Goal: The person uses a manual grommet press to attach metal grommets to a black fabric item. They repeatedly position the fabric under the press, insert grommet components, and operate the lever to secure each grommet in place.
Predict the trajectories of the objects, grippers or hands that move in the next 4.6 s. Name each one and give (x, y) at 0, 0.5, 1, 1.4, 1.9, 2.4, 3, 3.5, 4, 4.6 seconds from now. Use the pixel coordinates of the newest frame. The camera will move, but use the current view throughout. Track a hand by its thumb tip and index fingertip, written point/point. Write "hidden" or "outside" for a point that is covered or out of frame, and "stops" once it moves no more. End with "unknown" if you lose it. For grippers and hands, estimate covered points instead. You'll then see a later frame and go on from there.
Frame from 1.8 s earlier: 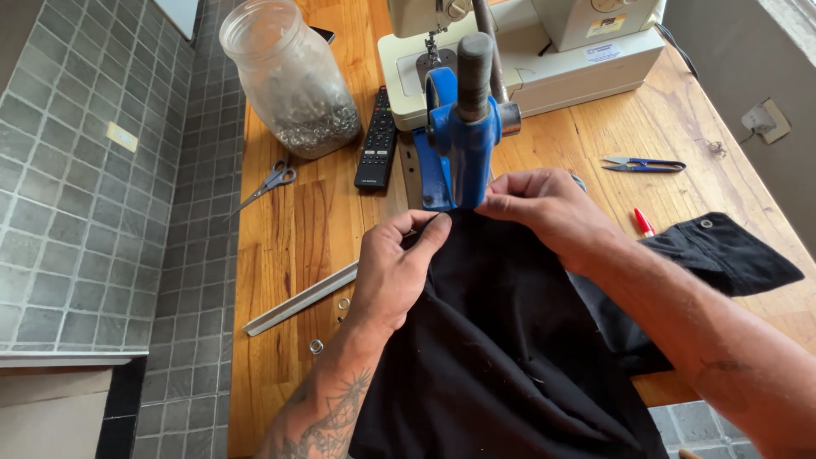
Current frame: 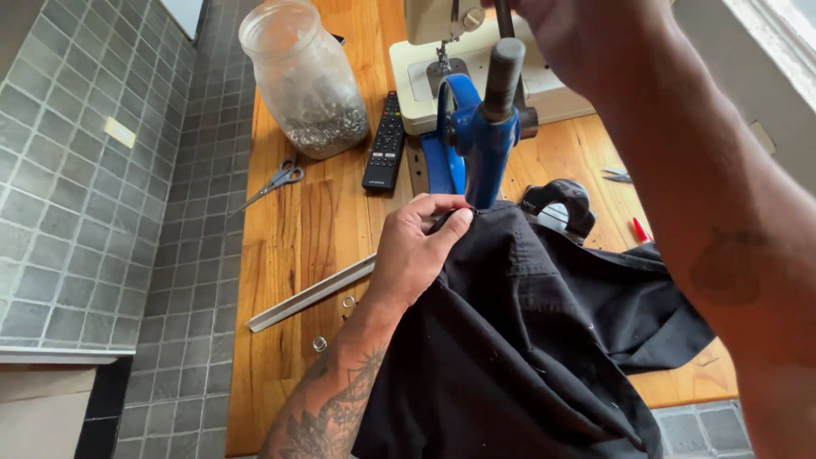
black fabric garment: (516, 338) (520, 335) (519, 350) (501, 353) (506, 353) (528, 350) (527, 349) (563, 403) (491, 391) (561, 420)
metal press lever with blue grip: (505, 19) (582, 8) hidden hidden hidden (519, 22) (516, 32) stops
left hand: (469, 214)/(469, 205) (472, 207)/(472, 195) (470, 214)/(474, 207) (471, 216)/(472, 208) (474, 217)/(473, 207) (472, 214)/(470, 204) (467, 214)/(464, 211) (481, 352)/(485, 353) (350, 324)/(345, 314) (440, 236)/(435, 227)
right hand: (554, 52)/(498, 9) (554, 8)/outside unknown

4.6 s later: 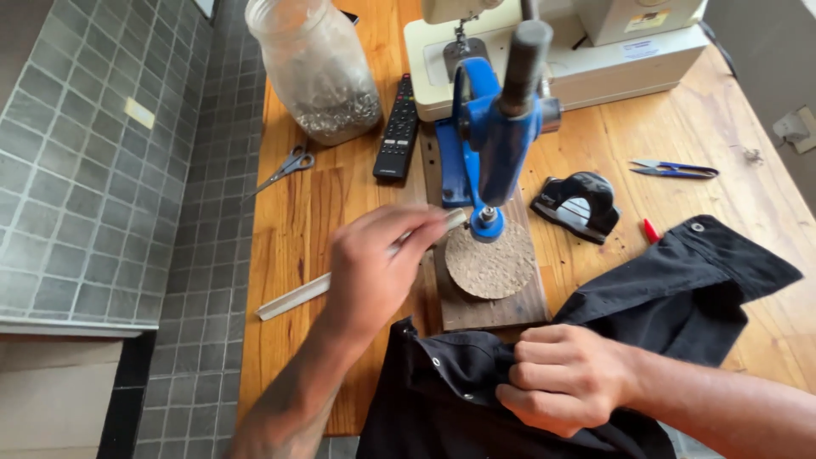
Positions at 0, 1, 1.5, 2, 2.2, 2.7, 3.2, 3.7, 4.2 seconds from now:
black fabric garment: (561, 427) (597, 427) (599, 427) (542, 393) (539, 375) (529, 344) (529, 335) stops
small silver grommet: (464, 223) (492, 211) (490, 211) (489, 214) (489, 214) (489, 214) hidden hidden hidden
left hand: (444, 229)/(438, 220) (494, 216)/(476, 218) (494, 221)/(468, 225) (487, 335)/(483, 314) (472, 316)/(467, 309) (482, 222)/(476, 223) (471, 199)/(471, 210) (483, 211)/(476, 211) (481, 213)/(474, 211)
right hand: (518, 407)/(502, 392) (522, 404)/(508, 391) (525, 410)/(507, 393) (536, 305)/(512, 301) (553, 297)/(527, 285) (500, 217)/(503, 223) (487, 198)/(494, 208) (494, 205)/(503, 211) (491, 212)/(502, 216)

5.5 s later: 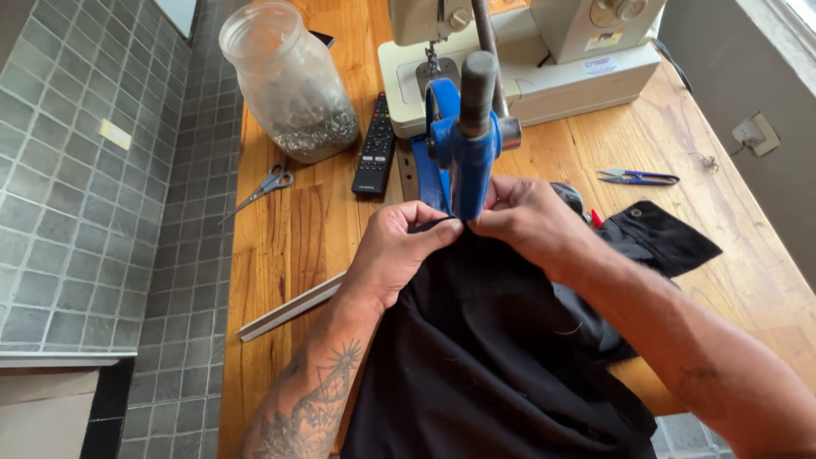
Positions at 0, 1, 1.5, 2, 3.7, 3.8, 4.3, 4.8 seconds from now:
black fabric garment: (510, 344) (509, 349) (508, 348) (512, 345) (505, 360) (506, 359) (498, 363) (492, 365)
metal press lever with blue grip: (486, 32) (486, 32) (486, 32) (486, 32) hidden (546, 131) (564, 219) (577, 260)
left hand: (464, 224)/(454, 224) (457, 221)/(452, 213) (462, 226)/(456, 219) (464, 226)/(456, 213) (468, 232)/(464, 217) (467, 233)/(463, 215) (443, 220)/(444, 235) (447, 219)/(453, 224)

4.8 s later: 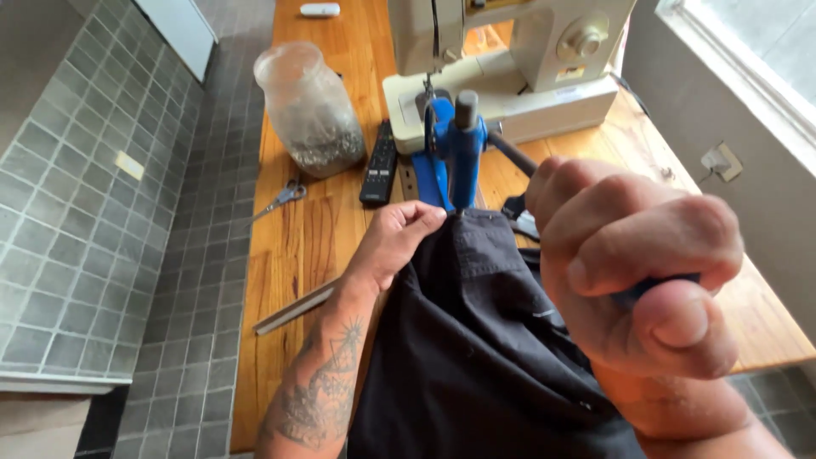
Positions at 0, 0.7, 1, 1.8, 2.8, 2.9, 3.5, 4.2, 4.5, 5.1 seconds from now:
black fabric garment: (485, 338) (496, 335) (491, 330) (496, 347) (485, 370) (489, 366) (500, 373) (514, 367) (513, 368) (515, 356)
metal press lever with blue grip: (523, 163) (517, 95) (480, 50) (469, 49) stops
small silver grommet: hidden hidden (458, 213) (454, 290) (455, 401) (456, 402) (458, 402) hidden hidden hidden
left hand: (443, 211)/(448, 217) (451, 214)/(452, 216) (449, 215)/(451, 217) (444, 283)/(442, 289) (366, 319)/(366, 316) (365, 316)/(364, 316) (447, 223)/(444, 216) (461, 214)/(447, 220) (460, 216)/(450, 217) (476, 335)/(464, 309)
right hand: (672, 303)/(591, 277) (603, 62)/outside (474, 20)/outside (514, 277)/(524, 267) (490, 362)/(482, 364) (490, 361)/(482, 364) (491, 363)/(482, 363) (493, 359)/(485, 359) (494, 358)/(483, 359) (489, 303)/(485, 303)

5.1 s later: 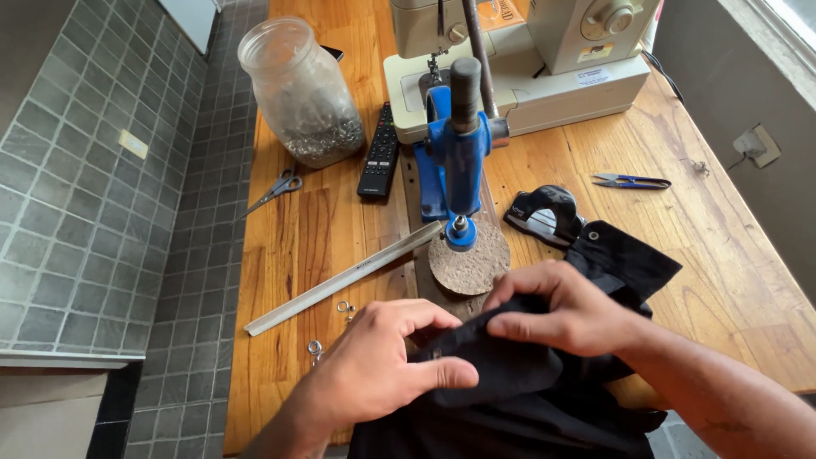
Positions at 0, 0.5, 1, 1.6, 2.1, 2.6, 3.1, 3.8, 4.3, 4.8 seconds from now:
black fabric garment: (516, 389) (504, 362) (496, 342) (494, 339) (487, 339) (493, 349) (496, 350) (475, 341) (476, 340) (476, 348)
metal press lever with blue grip: (477, 45) (477, 45) (477, 45) (477, 45) (477, 45) hidden hidden (493, 224) stops
left hand: (474, 366)/(462, 331) (466, 271)/(466, 265) (452, 212)/(451, 225) (448, 218)/(443, 229) (465, 230)/(456, 215) (464, 226)/(458, 214) (462, 231)/(455, 212) (461, 232)/(444, 190) stops
right hand: (490, 327)/(485, 324) (477, 269)/(478, 269) (455, 211)/(459, 217) (451, 216)/(455, 220) (490, 165)/(481, 160) unknown

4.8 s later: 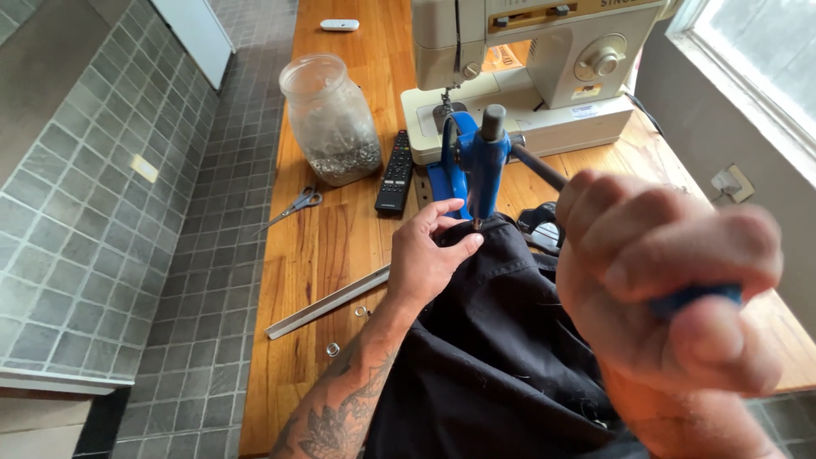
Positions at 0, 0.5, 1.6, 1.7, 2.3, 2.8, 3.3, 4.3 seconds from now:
black fabric garment: (491, 344) (505, 337) (512, 360) (515, 364) (494, 396) (493, 390) (504, 382) (519, 379)
metal press lever with blue grip: (548, 173) (505, 62) (493, 73) stops
small silver grommet: hidden hidden hidden hidden (402, 418) (404, 416) (407, 407) (411, 404)
small silver grommet: hidden (471, 221) (436, 306) (434, 321) (444, 400) (446, 397) (448, 391) (451, 388)
left hand: (478, 234)/(462, 200) (475, 236)/(458, 202) (430, 298)/(431, 273) (421, 306)/(426, 288) (388, 371)/(392, 351) (368, 307)/(368, 309) (463, 225)/(457, 222) (476, 227)/(463, 232)
right hand: (705, 315)/(630, 275) (506, 15)/(502, 8) (560, 272)/(544, 282) (551, 278)/(540, 295) (506, 355)/(500, 348) (511, 351)/(506, 347) stops

